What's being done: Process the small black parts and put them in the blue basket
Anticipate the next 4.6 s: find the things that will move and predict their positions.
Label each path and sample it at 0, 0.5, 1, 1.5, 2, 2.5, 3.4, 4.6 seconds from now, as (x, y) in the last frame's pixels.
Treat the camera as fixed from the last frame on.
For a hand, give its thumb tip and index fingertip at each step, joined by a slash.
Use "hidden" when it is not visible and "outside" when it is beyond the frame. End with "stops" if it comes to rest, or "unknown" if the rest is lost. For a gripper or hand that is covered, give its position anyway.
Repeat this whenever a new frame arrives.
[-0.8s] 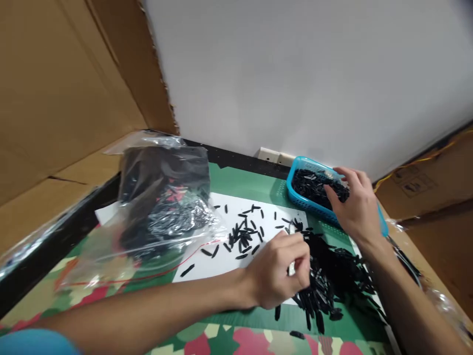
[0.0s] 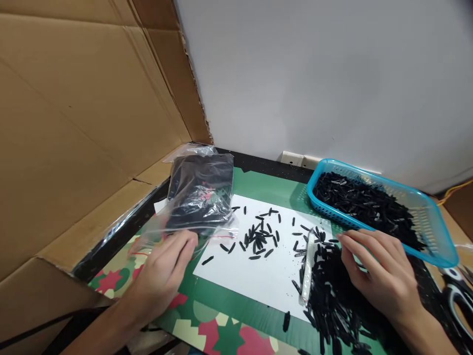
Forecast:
clear zip bag of black parts: (196, 200) (194, 200) (194, 200) (196, 199) (200, 200) (200, 201) (198, 197) (204, 195)
left hand: (193, 244)/(202, 247) (207, 213)/(203, 198) (207, 198)/(190, 182) (202, 195)/(190, 181) (217, 206)/(207, 191) (215, 206)/(208, 195) (210, 197)/(209, 195) unknown
right hand: (343, 243)/(336, 241) (347, 246)/(339, 243) (353, 242)/(346, 240) (350, 244)/(343, 243) (352, 248)/(347, 246) (356, 244)/(351, 243) (355, 246)/(348, 244) (358, 257)/(349, 253)

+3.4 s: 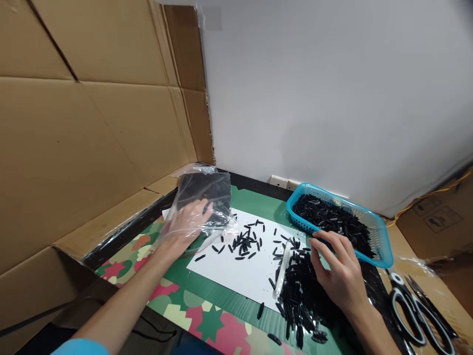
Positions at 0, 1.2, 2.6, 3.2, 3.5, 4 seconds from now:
right hand: (316, 246)/(309, 242) (316, 253)/(307, 246) (293, 244)/(290, 245) (293, 246)/(291, 241) (294, 247)/(292, 242) (299, 244)/(297, 244)

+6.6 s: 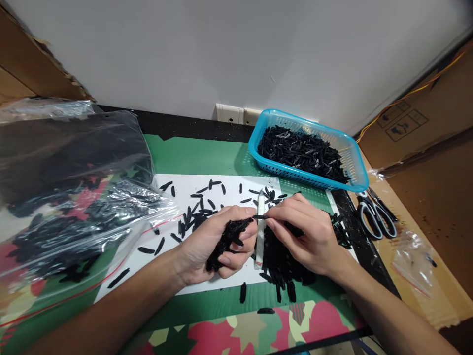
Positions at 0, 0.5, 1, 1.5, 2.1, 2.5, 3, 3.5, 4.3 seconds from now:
handful of small black parts: (228, 241) (227, 239) (205, 222) (205, 223) (215, 228) (224, 242) (226, 245) (227, 252) (228, 245)
small black part: (260, 217) (270, 206) hidden hidden hidden hidden hidden hidden hidden
left hand: (258, 208)/(240, 237) (253, 209)/(238, 235) (224, 192)/(212, 213) (222, 190)/(210, 212) (237, 195)/(225, 220) (254, 207)/(236, 238) (256, 211)/(235, 240) (260, 218)/(238, 245) (258, 211)/(239, 236)
right hand: (271, 222)/(265, 224) (278, 213)/(276, 218) (253, 227)/(255, 227) (233, 255)/(234, 255) (263, 227)/(262, 232) (266, 225)/(264, 228) (265, 224)/(265, 226) (265, 231)/(263, 229) (259, 227)/(258, 226)

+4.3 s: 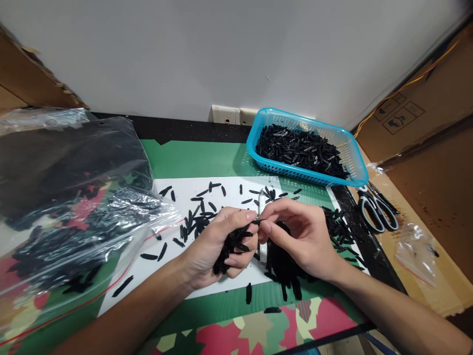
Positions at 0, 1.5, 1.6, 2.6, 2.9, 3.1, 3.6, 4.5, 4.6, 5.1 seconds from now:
handful of small black parts: (231, 248) (232, 243) (232, 243) (211, 228) (206, 225) (222, 244) (228, 246) (233, 251) (233, 251) (230, 248)
small black part: hidden hidden hidden hidden (243, 252) (257, 233) (263, 216) (259, 222) stops
left hand: (259, 211)/(242, 238) (257, 208)/(242, 238) (256, 208)/(242, 236) (227, 194)/(218, 218) (225, 189)/(216, 216) (247, 203)/(234, 233) (256, 209)/(240, 236) (260, 215)/(243, 244) (260, 215)/(244, 242) (256, 211)/(241, 239)
right hand: (261, 228)/(261, 226) (264, 223)/(261, 222) (266, 219)/(264, 217) (241, 266)/(234, 268) (257, 260)/(251, 268) (268, 235)/(268, 244) (271, 213)/(274, 223) (263, 220)/(265, 236) (261, 223)/(264, 235) (260, 226)/(258, 224)

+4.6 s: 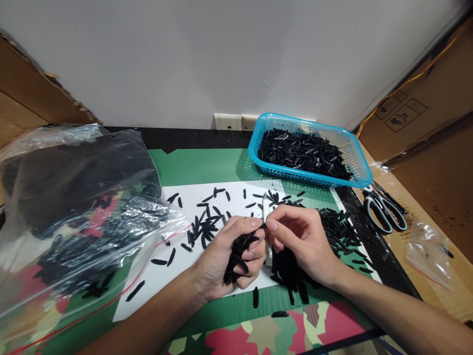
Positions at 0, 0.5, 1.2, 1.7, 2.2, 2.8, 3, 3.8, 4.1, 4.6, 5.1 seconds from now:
handful of small black parts: (239, 254) (236, 252) (234, 251) (229, 243) (230, 240) (220, 247) (221, 246) (221, 246) (220, 246) (219, 252) (228, 245)
small black part: hidden hidden hidden hidden hidden (255, 219) (254, 221) (255, 222) (254, 225) (255, 231) hidden
left hand: (263, 219)/(249, 246) (260, 215)/(247, 242) (257, 215)/(243, 244) (248, 210)/(239, 234) (245, 206)/(239, 230) (241, 210)/(232, 238) (242, 209)/(232, 237) (242, 210)/(232, 238) (242, 210)/(231, 238) (242, 218)/(228, 250) (248, 209)/(238, 237)
right hand: (265, 227)/(268, 239) (264, 229)/(263, 227) (267, 230)/(262, 223) (314, 166)/(310, 155) (250, 249)/(240, 249) (264, 218)/(260, 218) (264, 221)/(259, 219) (263, 227)/(260, 223) (263, 230)/(259, 226) (261, 238)/(256, 230) (307, 177)/(299, 172)

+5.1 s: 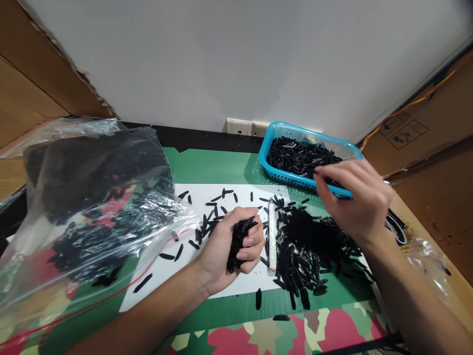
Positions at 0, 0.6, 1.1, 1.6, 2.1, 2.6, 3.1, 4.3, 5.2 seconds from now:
handful of small black parts: (239, 243) (245, 254) (240, 249) (238, 249) (241, 242) (242, 243) (243, 245) (241, 244) (243, 247)
right hand: (315, 184)/(308, 179) (268, 239)/(249, 242) (277, 225)/(274, 222) (280, 227)/(273, 222) (271, 230)/(267, 223) (270, 222)/(267, 220) (271, 221)/(267, 220) (301, 184)/(301, 180) (273, 225)/(271, 221)

